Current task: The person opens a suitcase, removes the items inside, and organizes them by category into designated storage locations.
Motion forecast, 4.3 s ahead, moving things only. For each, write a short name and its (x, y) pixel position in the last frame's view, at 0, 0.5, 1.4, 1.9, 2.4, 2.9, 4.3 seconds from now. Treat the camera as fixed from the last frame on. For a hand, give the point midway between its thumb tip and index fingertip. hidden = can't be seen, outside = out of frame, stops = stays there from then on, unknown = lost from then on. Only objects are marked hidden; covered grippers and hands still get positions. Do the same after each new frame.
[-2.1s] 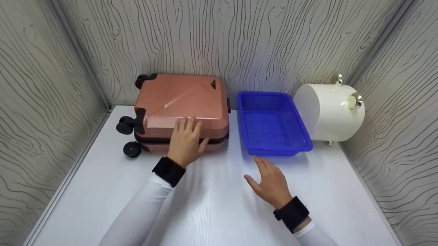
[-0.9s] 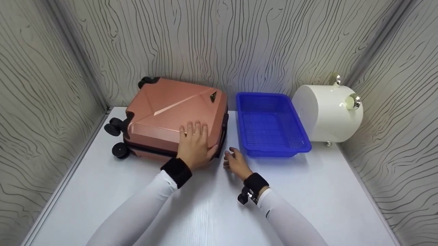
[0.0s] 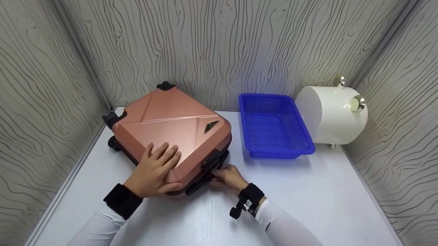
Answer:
rose-gold hard-shell suitcase: (171, 135) (183, 139) (187, 135) stops
left hand: (187, 174) (164, 174) (193, 195) (191, 194) (192, 194) (192, 193) (199, 191)
right hand: (217, 177) (203, 194) (245, 175) (242, 167) (243, 171) (247, 179) (199, 195)

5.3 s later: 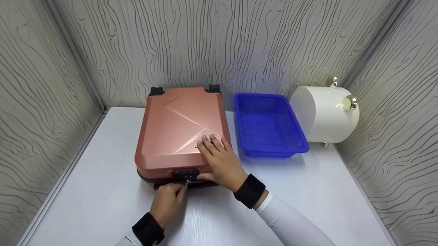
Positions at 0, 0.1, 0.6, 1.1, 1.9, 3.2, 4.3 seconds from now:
rose-gold hard-shell suitcase: (183, 135) (183, 135) (185, 136) (185, 136) (184, 136) (174, 134) (168, 138)
left hand: (192, 195) (191, 195) (157, 197) (138, 178) (145, 144) (155, 145) (133, 124)
right hand: (203, 166) (204, 165) (207, 166) (206, 166) (206, 166) (224, 147) (182, 181)

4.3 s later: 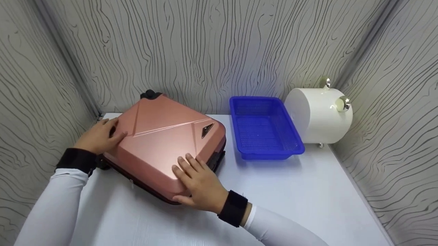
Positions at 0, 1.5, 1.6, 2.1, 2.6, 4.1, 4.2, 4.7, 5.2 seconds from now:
rose-gold hard-shell suitcase: (164, 143) (175, 146) (175, 147) (177, 147) (181, 140) (183, 134) stops
left hand: (128, 131) (155, 179) (154, 179) (164, 173) (173, 164) (178, 157) (172, 159) (189, 199) unknown
right hand: (179, 187) (237, 138) (237, 139) (226, 179) (223, 172) (194, 201) (198, 199) (201, 170) (176, 186)

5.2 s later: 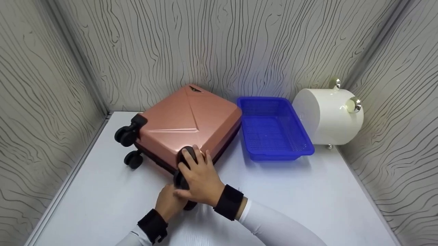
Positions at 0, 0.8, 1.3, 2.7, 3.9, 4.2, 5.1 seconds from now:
rose-gold hard-shell suitcase: (188, 133) (185, 135) (182, 140) (182, 140) (191, 142) (190, 141) (176, 136)
right hand: (182, 184) (194, 187) (219, 182) (216, 174) (237, 175) (235, 168) (215, 147)

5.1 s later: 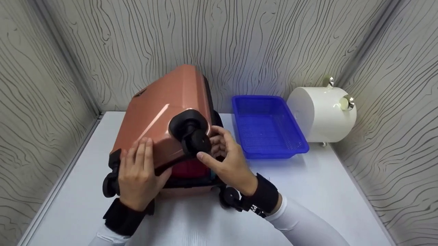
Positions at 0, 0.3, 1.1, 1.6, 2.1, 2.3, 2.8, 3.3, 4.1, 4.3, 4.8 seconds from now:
rose-gold hard-shell suitcase: (171, 137) (171, 135) (145, 143) (145, 147) (147, 147) (149, 144) stops
blue plastic basket: (268, 127) (268, 127) (268, 127) (268, 127) (268, 127) (268, 127) (268, 127) (269, 126) (270, 142) (272, 149) (273, 157)
left hand: (167, 157) (136, 150) (75, 158) (74, 173) (88, 181) (87, 179) (160, 166) (196, 172) (195, 171) (195, 172) (194, 180)
right hand: (211, 148) (213, 161) (216, 188) (220, 190) (223, 186) (223, 182) (222, 173) (250, 151) (255, 181) (255, 190) (259, 205)

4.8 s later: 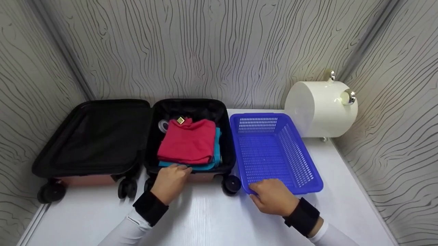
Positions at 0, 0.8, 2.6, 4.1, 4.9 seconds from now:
folded red garment: (188, 142) (188, 142) (193, 140) (256, 123) (267, 149)
left hand: (193, 177) (188, 137) (180, 139) (241, 131) (258, 154)
right hand: (258, 201) (235, 142) (209, 150) (271, 119) (278, 148)

